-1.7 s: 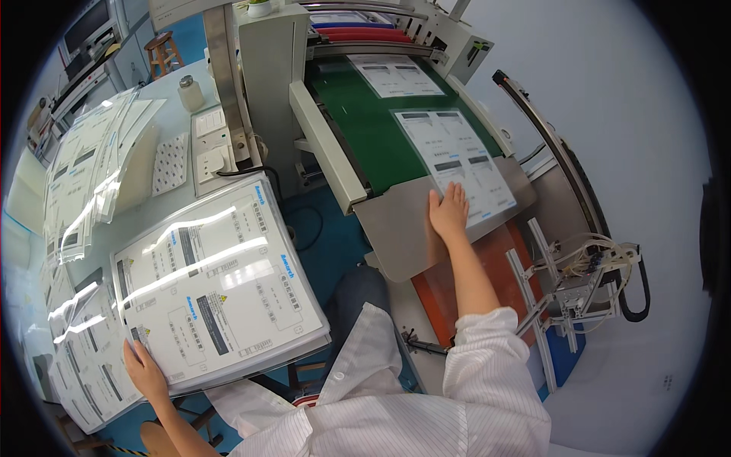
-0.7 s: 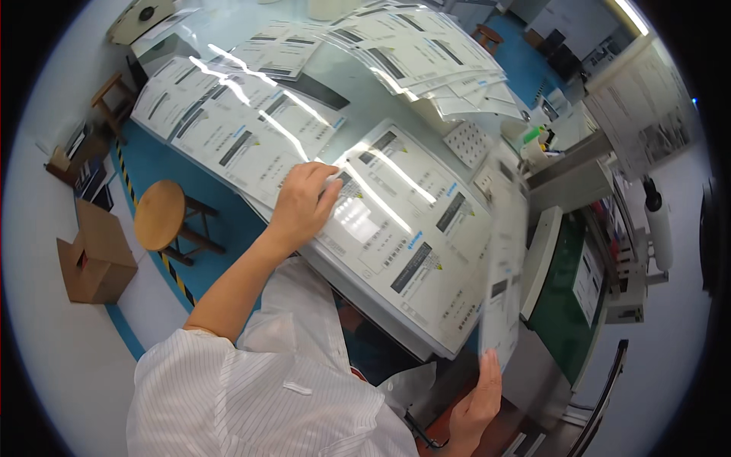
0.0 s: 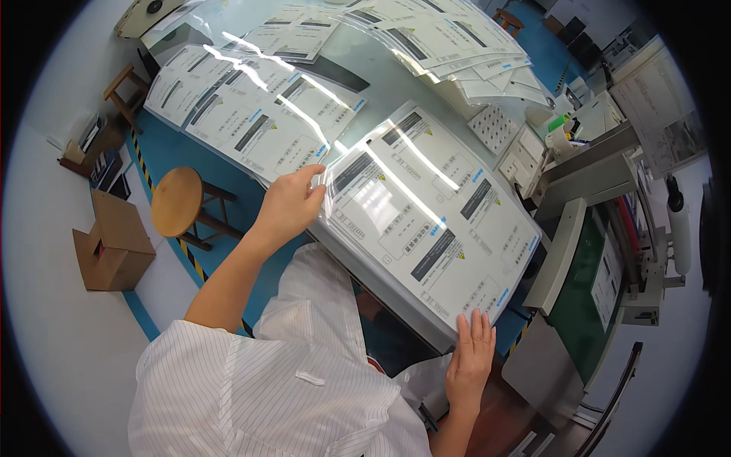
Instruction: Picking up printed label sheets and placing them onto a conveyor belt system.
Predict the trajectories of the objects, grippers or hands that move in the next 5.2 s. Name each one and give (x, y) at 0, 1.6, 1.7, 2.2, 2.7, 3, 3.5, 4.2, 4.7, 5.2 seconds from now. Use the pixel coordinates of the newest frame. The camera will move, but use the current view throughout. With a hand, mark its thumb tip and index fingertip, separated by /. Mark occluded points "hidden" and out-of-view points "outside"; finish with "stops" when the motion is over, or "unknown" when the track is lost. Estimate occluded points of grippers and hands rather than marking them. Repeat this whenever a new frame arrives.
printed label sheet: (607, 286) (587, 334) (588, 335) (573, 359) (566, 368) (563, 373) (551, 356) (447, 237) (434, 221) (434, 221)
left hand: (321, 188)/(321, 170) (316, 149)/(312, 142) (318, 151)/(311, 142) (326, 155)/(318, 147) (333, 162)/(325, 149) (348, 160)/(344, 149) (311, 140)/(327, 136) (357, 183)/(363, 172) (315, 185)/(319, 167) (331, 171)/(326, 154)
right hand: (466, 345)/(463, 318) (546, 351)/(560, 354) (554, 350)/(567, 356) (552, 356)/(561, 366) (508, 381)/(534, 381) (518, 403)/(531, 386) (559, 383)/(566, 367) (480, 362)/(478, 351) (466, 347)/(465, 333) (463, 352)/(465, 337)

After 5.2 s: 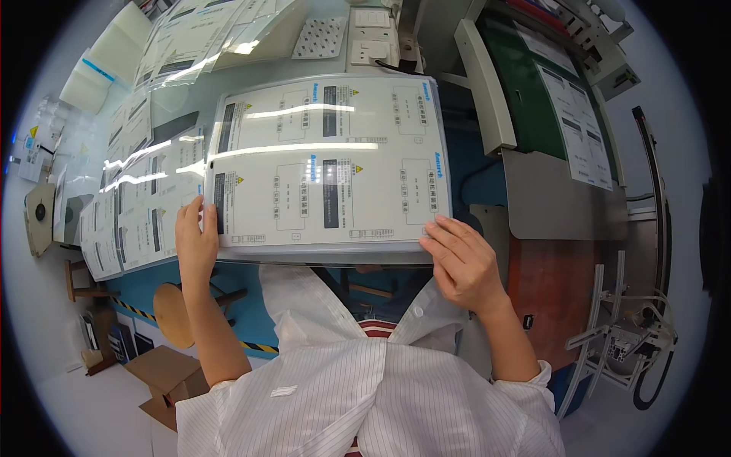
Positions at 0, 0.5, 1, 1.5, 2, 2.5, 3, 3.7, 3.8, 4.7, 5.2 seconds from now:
printed label sheet: (576, 126) (576, 126) (592, 163) (577, 198) (522, 138) (310, 168) (303, 170) (329, 162) stops
printed label sheet: (546, 48) (546, 48) (546, 48) (546, 48) (546, 48) (546, 48) (546, 48) (546, 48) (546, 48) (586, 152) (578, 179)
left hand: (210, 207)/(201, 197) (210, 195)/(199, 186) (207, 194)/(196, 188) (213, 194)/(199, 187) (218, 192)/(200, 180) (212, 199)/(222, 188) (207, 233)/(207, 214) (199, 182)/(201, 180) (205, 180)/(216, 184) (199, 189)/(194, 179) (204, 189)/(196, 181)
right hand: (443, 253)/(429, 238) (545, 184)/(565, 175) (561, 173)/(580, 175) (518, 244)/(546, 220) (530, 245)/(522, 209) (437, 254)/(416, 243) (435, 241)/(403, 229) (464, 209)/(462, 190) (452, 218)/(449, 199) (553, 179)/(576, 174) (543, 206)/(564, 200)

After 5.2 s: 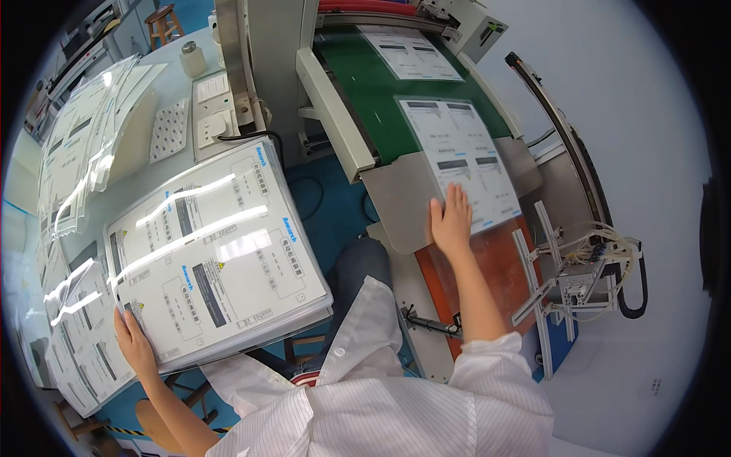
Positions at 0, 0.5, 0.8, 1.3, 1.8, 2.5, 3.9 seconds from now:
printed label sheet: (461, 160) (454, 194) (292, 176) (196, 274) (205, 262) (218, 252) (212, 253)
printed label sheet: (412, 55) (412, 55) (412, 55) (412, 55) (412, 55) (412, 55) (468, 152)
left hand: (125, 314)/(117, 306) (130, 312)/(121, 304) (117, 318)/(112, 305) (121, 329)/(125, 318) (134, 318)/(130, 312) (130, 307)/(121, 300) (125, 310)/(114, 306)
right hand: (434, 203)/(456, 185) (425, 250)/(428, 221) (383, 291)/(356, 267) (317, 301)/(289, 304) (327, 300)/(290, 295) (330, 280)/(328, 251) (436, 170)/(461, 166)

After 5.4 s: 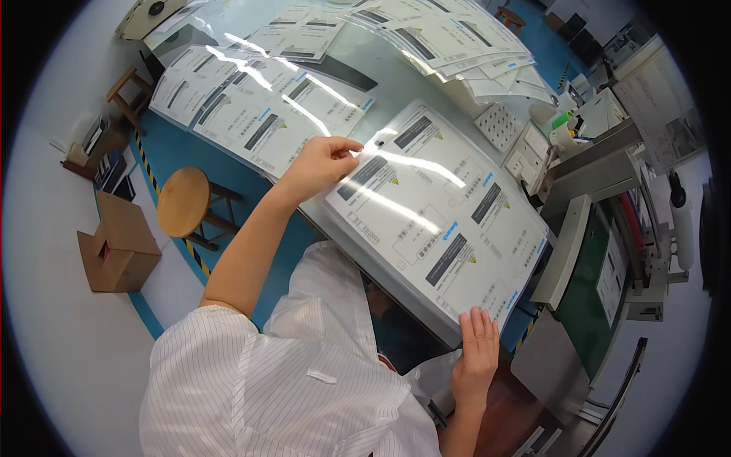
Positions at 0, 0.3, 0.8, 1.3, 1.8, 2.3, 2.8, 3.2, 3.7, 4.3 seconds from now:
printed label sheet: (610, 283) (610, 283) (610, 283) (610, 283) (592, 331) (577, 356) (556, 367) (561, 354) (432, 222) (431, 211)
left hand: (357, 162)/(363, 152) (353, 166)/(358, 153) (348, 152)/(349, 140) (344, 154)/(346, 141) (334, 150)/(336, 137) (326, 145)/(328, 133) (334, 150)/(333, 138) (355, 160)/(353, 146) (349, 146)/(359, 161) (327, 150)/(336, 144)
right hand: (475, 344)/(468, 317) (472, 346)/(468, 311) (509, 323)/(511, 309) (541, 329)/(558, 324) (563, 349)/(574, 356) (565, 351)/(574, 359) (509, 373)/(538, 373) (523, 386)/(541, 366) (451, 338)/(439, 322) (454, 320)/(442, 297)

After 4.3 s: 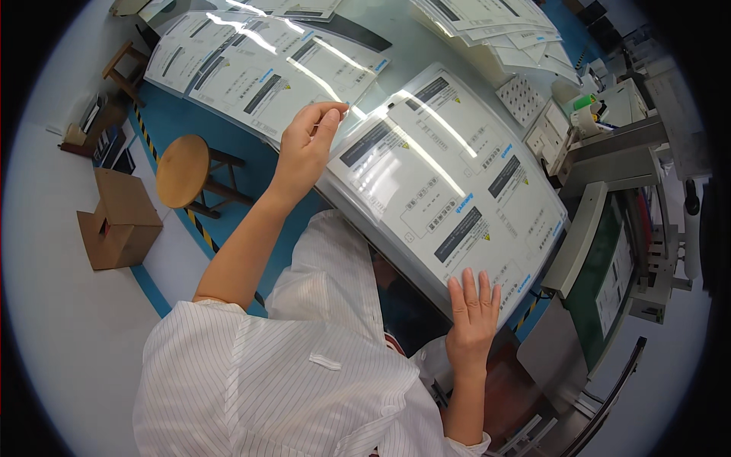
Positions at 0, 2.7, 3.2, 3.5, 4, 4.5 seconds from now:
printed label sheet: (614, 280) (554, 358) (527, 214) (460, 193) (456, 192) (458, 197)
left hand: (334, 112)/(346, 106) (353, 132)/(355, 126) (353, 114)/(355, 110) (366, 132)/(372, 133) (346, 147)/(349, 128) (344, 141)/(354, 119)
right hand: (466, 303)/(455, 279) (513, 363)/(532, 358) (513, 348)/(517, 324) (483, 320)/(472, 301) (464, 317)/(477, 293) (462, 322)/(521, 303)

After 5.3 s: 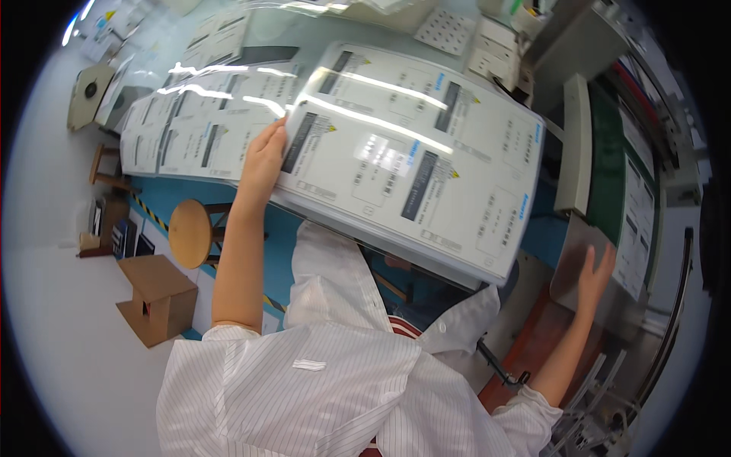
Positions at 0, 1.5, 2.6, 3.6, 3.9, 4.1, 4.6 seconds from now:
printed label sheet: (635, 226) (608, 260) (408, 149) (403, 152) stops
printed label sheet: (636, 137) (636, 137) (636, 137) (637, 225) stops
left hand: (283, 128)/(293, 119) (274, 134)/(278, 128) (280, 150)/(280, 131) (281, 123)/(272, 109) stops
right hand: (591, 249)/(608, 241) (561, 308)/(575, 274) (459, 268)/(456, 236) (596, 244)/(613, 249) (606, 242)/(621, 249) stops

